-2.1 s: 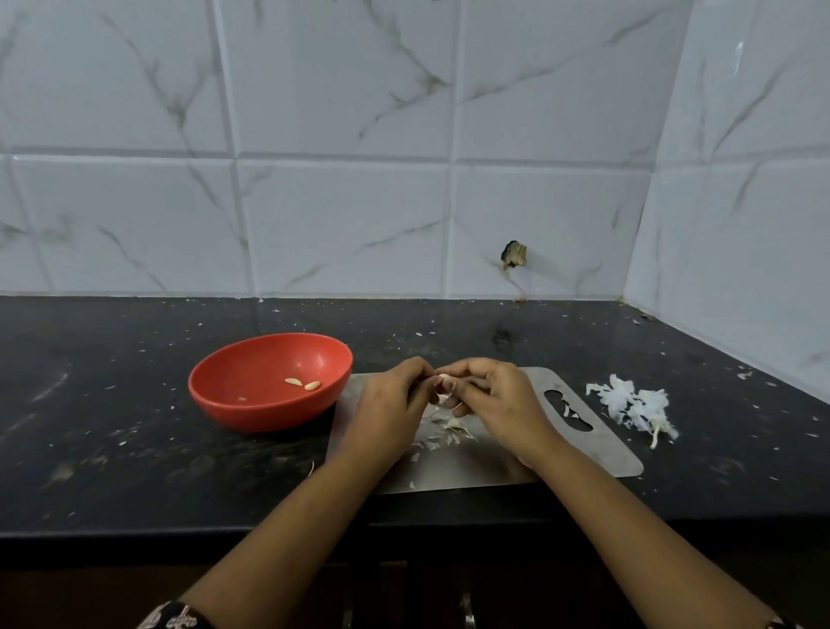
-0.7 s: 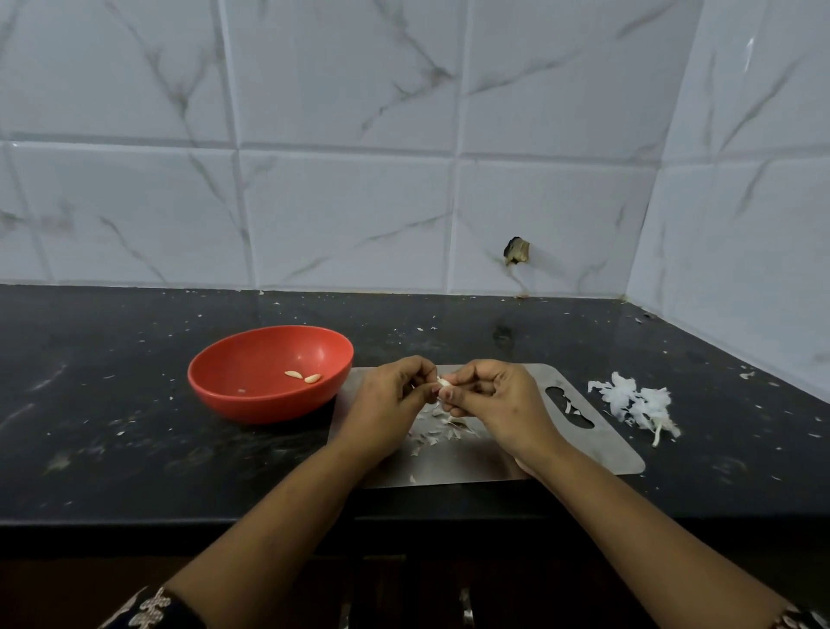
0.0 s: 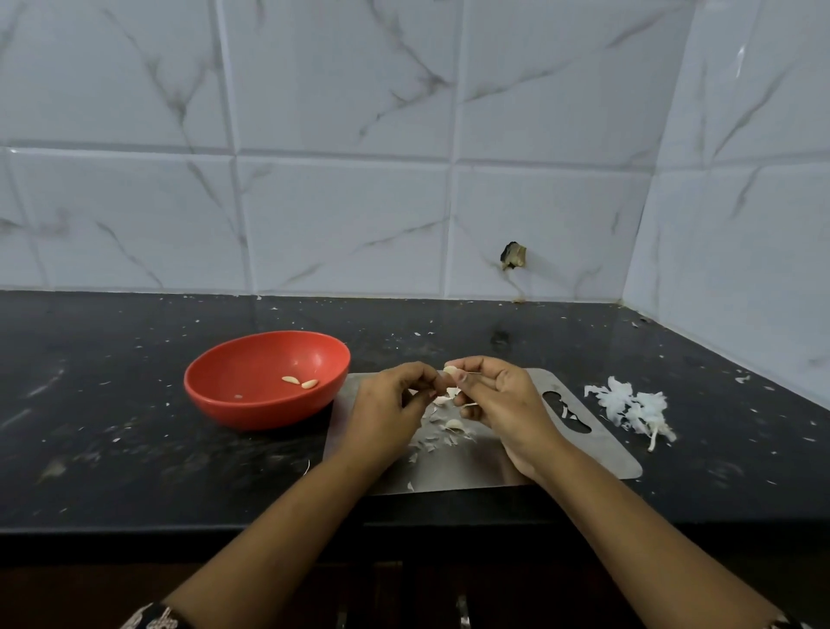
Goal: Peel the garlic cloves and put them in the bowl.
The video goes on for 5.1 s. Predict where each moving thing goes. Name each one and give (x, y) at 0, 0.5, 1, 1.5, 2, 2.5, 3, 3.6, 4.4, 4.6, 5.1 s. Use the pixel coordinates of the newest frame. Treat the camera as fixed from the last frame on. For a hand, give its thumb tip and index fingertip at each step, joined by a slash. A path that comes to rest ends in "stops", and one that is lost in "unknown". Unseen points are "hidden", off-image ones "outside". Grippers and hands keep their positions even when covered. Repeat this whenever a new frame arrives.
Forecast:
small garlic clove: (450, 371) (441, 378) (441, 382) (450, 377) (445, 375) (441, 383) (448, 390) (453, 376) (441, 380) (444, 376) (449, 378)
left hand: (434, 391)/(442, 387) (433, 382)/(436, 377) (433, 382)/(436, 383) (433, 384)/(436, 386) (434, 381)/(441, 378) (433, 381)/(435, 379) (435, 389)/(437, 390) (429, 389)/(438, 385) (442, 383)/(449, 373) (437, 382)/(446, 367) (435, 375)/(441, 372)
right hand: (451, 371)/(444, 370) (442, 380)/(435, 384) (440, 384)/(439, 390) (452, 372)/(447, 374) (447, 376)/(438, 371) (444, 384)/(433, 381) (443, 389)/(439, 397) (454, 377)/(438, 374) (450, 377)/(438, 380) (452, 372)/(444, 379) (455, 369)/(443, 380)

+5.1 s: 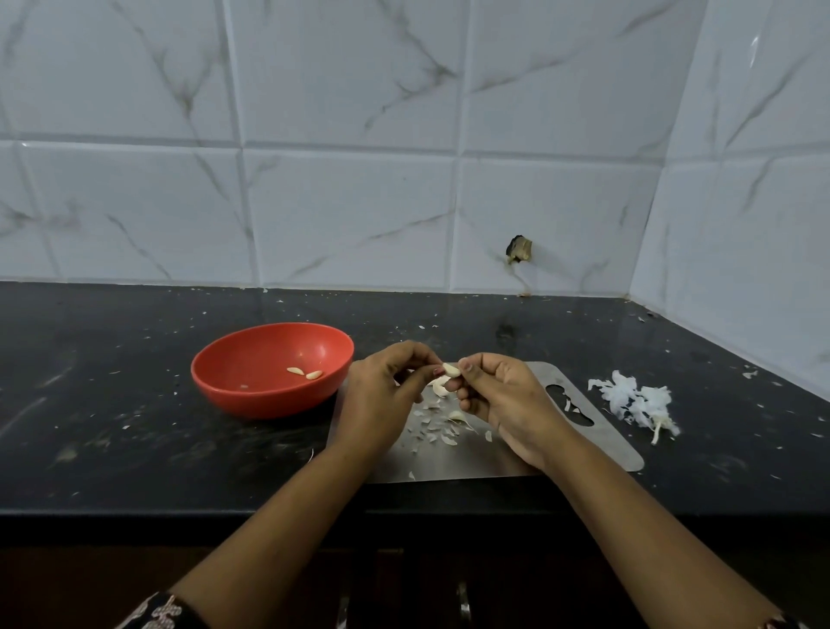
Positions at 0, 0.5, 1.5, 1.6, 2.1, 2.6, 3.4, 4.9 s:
left hand: (438, 367)/(444, 364) (436, 367)/(436, 369) (453, 378)/(456, 362) (451, 375)/(451, 366) (451, 366)/(445, 394) (439, 362)/(447, 386) (435, 366)/(439, 389) (443, 377)/(453, 371)
right hand: (458, 361)/(445, 372) (458, 358)/(447, 374) (459, 356)/(450, 368) (456, 359)/(449, 372) (456, 356)/(460, 376) (468, 343)/(468, 361) (451, 371)/(442, 366) (447, 382)/(443, 364)

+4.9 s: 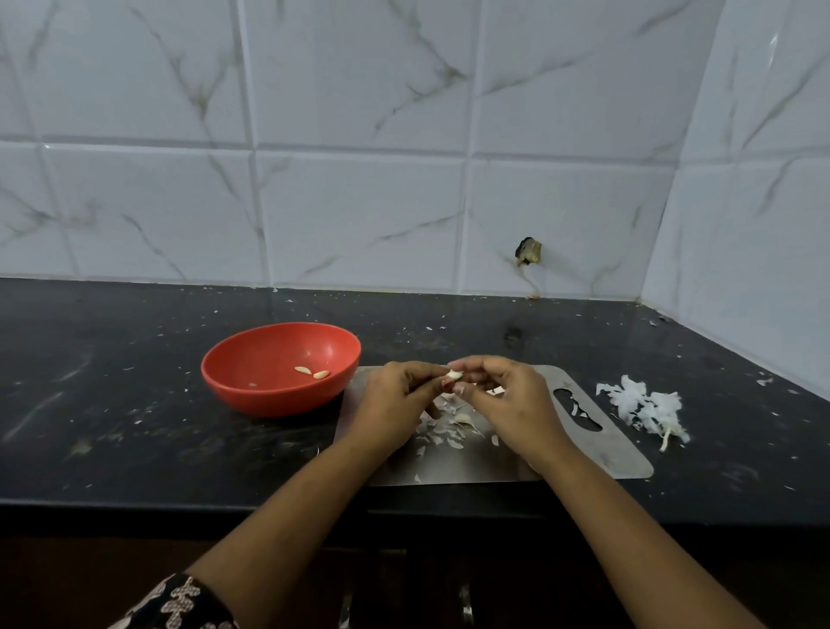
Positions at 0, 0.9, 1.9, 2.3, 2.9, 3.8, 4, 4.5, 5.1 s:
small garlic clove: (454, 375) (452, 373) (460, 371) (460, 372) (455, 377) (457, 369) (429, 344) (317, 370) (317, 380)
left hand: (448, 379)/(459, 373) (455, 381)/(444, 370) (451, 384)/(443, 380) (444, 374)/(450, 373) (444, 382)/(454, 380) (393, 384)/(409, 373) (388, 395)/(406, 390) (392, 391)/(394, 382) (390, 395)/(409, 391)
right hand: (452, 384)/(449, 366) (452, 377)/(448, 371) (455, 373)/(453, 365) (456, 375)/(455, 368) (451, 385)/(451, 377) (457, 377)/(452, 361) (431, 353)/(425, 340) (325, 350)/(309, 356) (462, 392)/(451, 382)

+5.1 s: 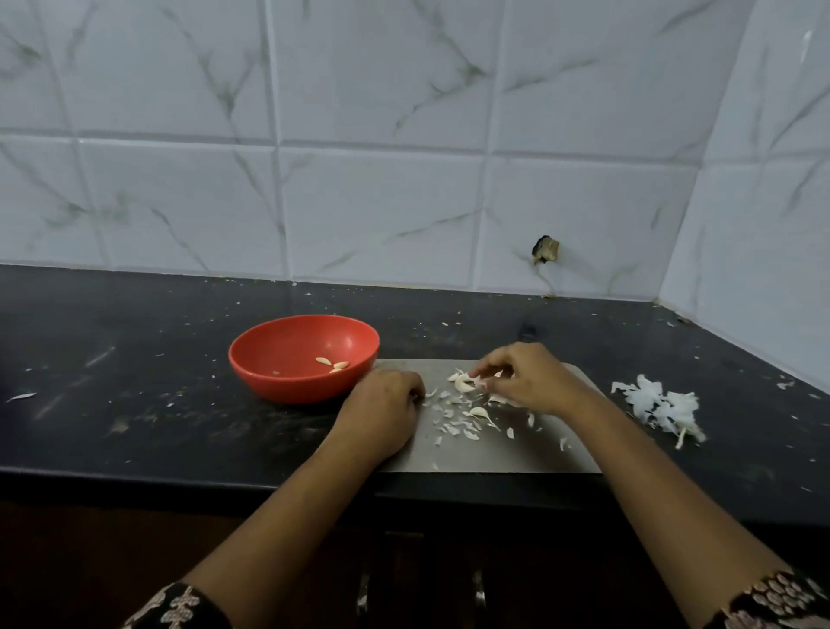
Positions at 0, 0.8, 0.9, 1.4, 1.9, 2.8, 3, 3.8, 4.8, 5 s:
small garlic clove: (479, 380) (448, 393) (451, 394) (450, 367) (455, 370) (480, 342) (474, 351) (455, 364) (474, 352) (471, 352)
left hand: (408, 387)/(426, 383) (447, 392)/(445, 387) (446, 389)/(446, 386) (444, 362)/(443, 360) (448, 368)/(448, 370) (442, 368)/(447, 373) (443, 374)/(451, 371) (445, 366)/(448, 363) (442, 362)/(446, 367) (438, 369)/(447, 364)
right hand: (478, 386)/(467, 376) (453, 389)/(441, 384) (452, 388)/(445, 386) (447, 369)/(442, 362) (449, 378)/(452, 373) (475, 347)/(474, 345) (470, 353)/(464, 349) (454, 369)/(445, 371) (471, 356)/(461, 355) (470, 354)/(459, 350)

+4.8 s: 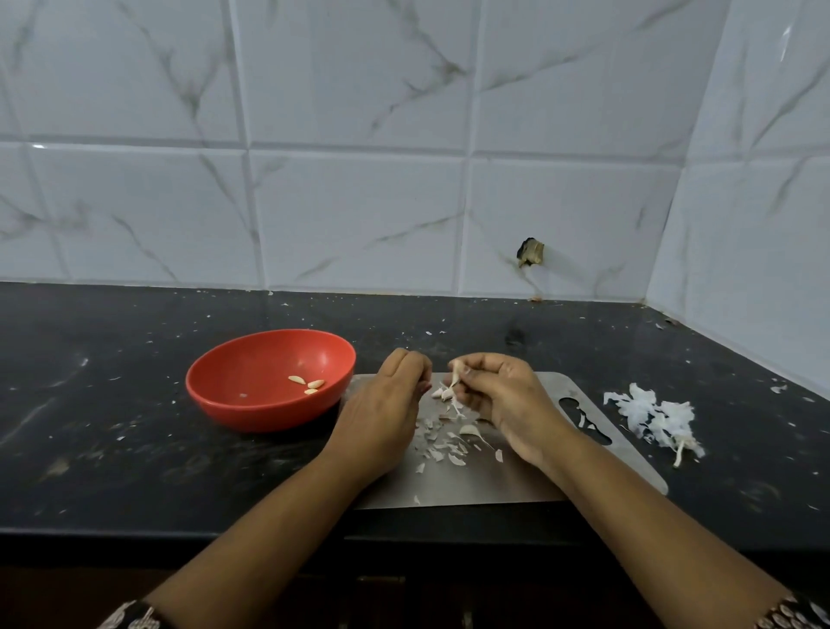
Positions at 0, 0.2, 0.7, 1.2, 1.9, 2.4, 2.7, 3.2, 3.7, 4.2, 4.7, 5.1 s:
small garlic clove: (458, 367) (455, 368) (435, 381) (435, 384) (435, 380) (442, 371) (437, 377) (437, 389) (443, 384) (434, 379) (458, 358) (440, 374)
left hand: (423, 380)/(427, 386) (420, 387)/(429, 383) (428, 383)/(430, 379) (431, 382)/(426, 382) (427, 380)/(430, 384) (427, 381)/(434, 377) (430, 379)/(430, 376) (431, 387)/(431, 389) (429, 386)/(431, 388) (428, 377)/(429, 378) (433, 392)/(434, 388) (444, 384)/(434, 371)
right hand: (455, 371)/(444, 371) (454, 370)/(441, 365) (436, 383)/(427, 385) (437, 386)/(428, 385) (441, 377)/(431, 384) (448, 368)/(440, 373) (441, 373)/(432, 377) (440, 385)/(431, 387) (453, 367)/(444, 374) (436, 381)/(425, 374) (455, 359)/(446, 354) (446, 381)/(438, 368)

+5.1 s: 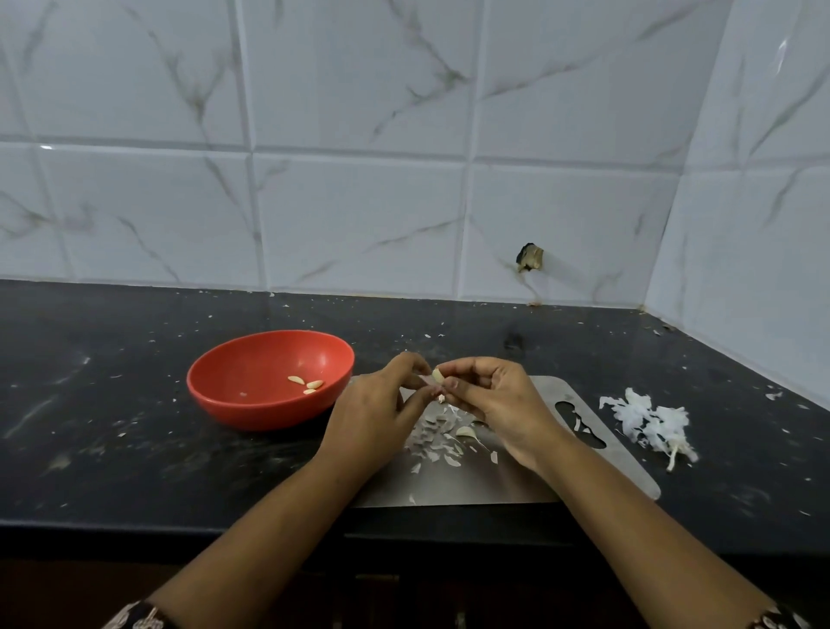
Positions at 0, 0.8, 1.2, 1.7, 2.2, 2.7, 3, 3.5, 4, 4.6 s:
small garlic clove: (437, 376) (434, 382) (426, 390) (422, 385) (429, 382) (422, 394) (422, 397) (424, 386) (434, 378) (430, 377)
left hand: (441, 386)/(431, 373) (425, 384)/(427, 383) (417, 378)/(424, 386) (412, 375)/(417, 381) (433, 373)/(425, 397) (420, 380)/(415, 407) (421, 381)/(412, 409) (426, 367)/(419, 401) (427, 378)/(428, 379) (430, 383)/(431, 372)
right hand: (443, 382)/(435, 370) (442, 384)/(436, 393) (438, 387)/(432, 395) (426, 402)/(433, 403) (426, 390)/(430, 406) (424, 402)/(430, 401) (425, 405)/(430, 403) (421, 377)/(431, 416) (432, 379)/(425, 376) (437, 380)/(426, 372)

